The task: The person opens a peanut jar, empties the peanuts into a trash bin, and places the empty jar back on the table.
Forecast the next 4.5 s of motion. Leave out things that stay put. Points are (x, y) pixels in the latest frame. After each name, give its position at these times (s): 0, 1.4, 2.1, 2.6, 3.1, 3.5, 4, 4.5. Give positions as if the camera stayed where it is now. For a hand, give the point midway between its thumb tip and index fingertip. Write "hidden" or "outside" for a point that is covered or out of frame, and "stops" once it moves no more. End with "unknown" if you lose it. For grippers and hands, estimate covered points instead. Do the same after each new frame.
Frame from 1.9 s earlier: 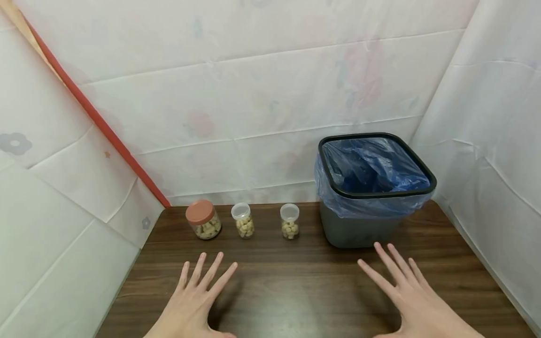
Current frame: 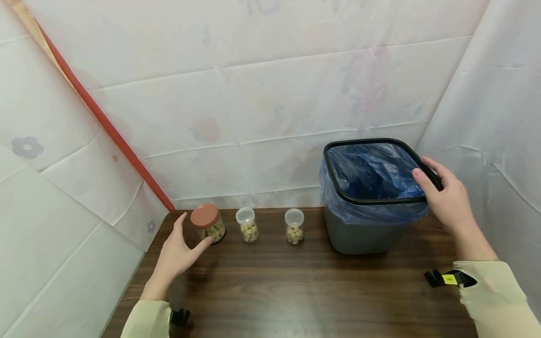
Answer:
clear wide peanut jar: (211, 227) (210, 227) (207, 230) (205, 232) (223, 242) (246, 254) (262, 262) (275, 268)
reddish-brown jar lid: (205, 216) (204, 216) (202, 219) (200, 219) (219, 230) (245, 240) (266, 250) (281, 258)
left hand: (189, 226) (200, 223) (199, 226) (196, 225) (215, 237) (240, 246) (258, 255) (271, 265)

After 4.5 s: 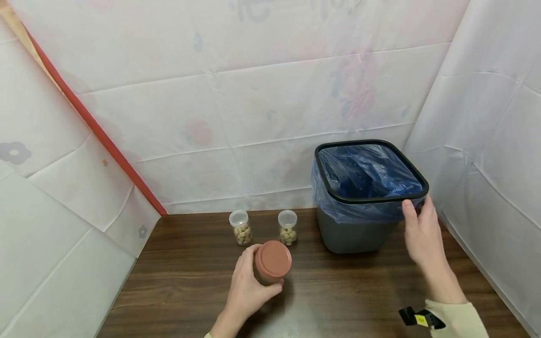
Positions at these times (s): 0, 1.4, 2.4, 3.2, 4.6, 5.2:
clear wide peanut jar: (269, 269) (281, 279) (286, 282) stops
reddish-brown jar lid: (275, 258) (294, 272) (301, 275) stops
left hand: (266, 266) (279, 277) (286, 282) stops
right hand: (409, 194) (290, 259) (286, 266) (284, 271) stops

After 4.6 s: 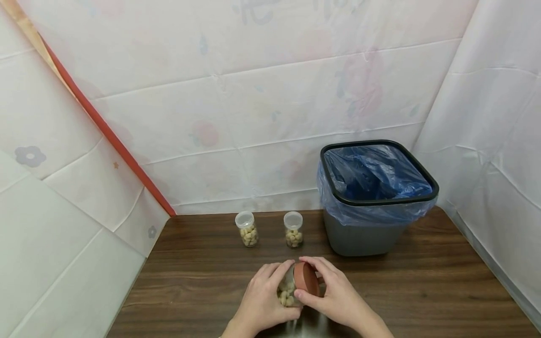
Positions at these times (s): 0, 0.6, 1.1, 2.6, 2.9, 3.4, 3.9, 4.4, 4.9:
right hand: (290, 275) (293, 272) (299, 262) (293, 270) (293, 270) (292, 270) (292, 273) stops

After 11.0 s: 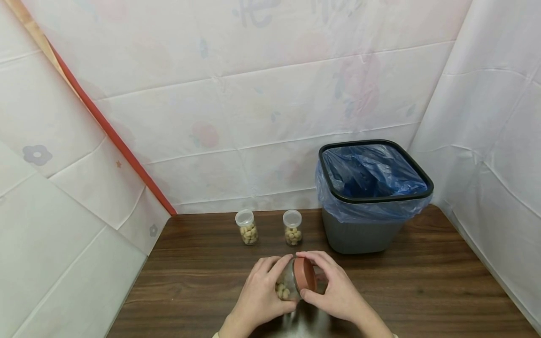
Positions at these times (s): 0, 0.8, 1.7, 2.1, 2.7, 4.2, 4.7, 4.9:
reddish-brown jar lid: (305, 276) (305, 275) (303, 275) (303, 274) (303, 274) (307, 275) (321, 268) (334, 272)
right hand: (292, 273) (292, 272) (296, 263) (295, 265) (294, 267) (294, 273) (309, 266) (321, 270)

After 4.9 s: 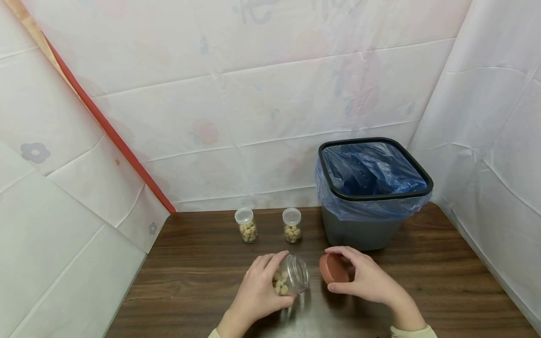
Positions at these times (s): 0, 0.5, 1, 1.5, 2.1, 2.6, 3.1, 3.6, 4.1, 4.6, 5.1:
clear wide peanut jar: (289, 276) (289, 276) (289, 276) (289, 276) (289, 276) (288, 276) (289, 275) (288, 275) (286, 273) (277, 256) (266, 232)
reddish-brown jar lid: (334, 270) (367, 269) (378, 270) (378, 272) (377, 271) (376, 270) (378, 271) stops
left hand: (285, 277) (285, 277) (285, 277) (284, 277) (285, 277) (284, 277) (284, 277) (283, 276) (282, 273) (272, 256) (263, 230)
right hand: (320, 268) (354, 269) (366, 270) (366, 272) (365, 271) (364, 271) (365, 270) (367, 267) (381, 256) (408, 218) (418, 176)

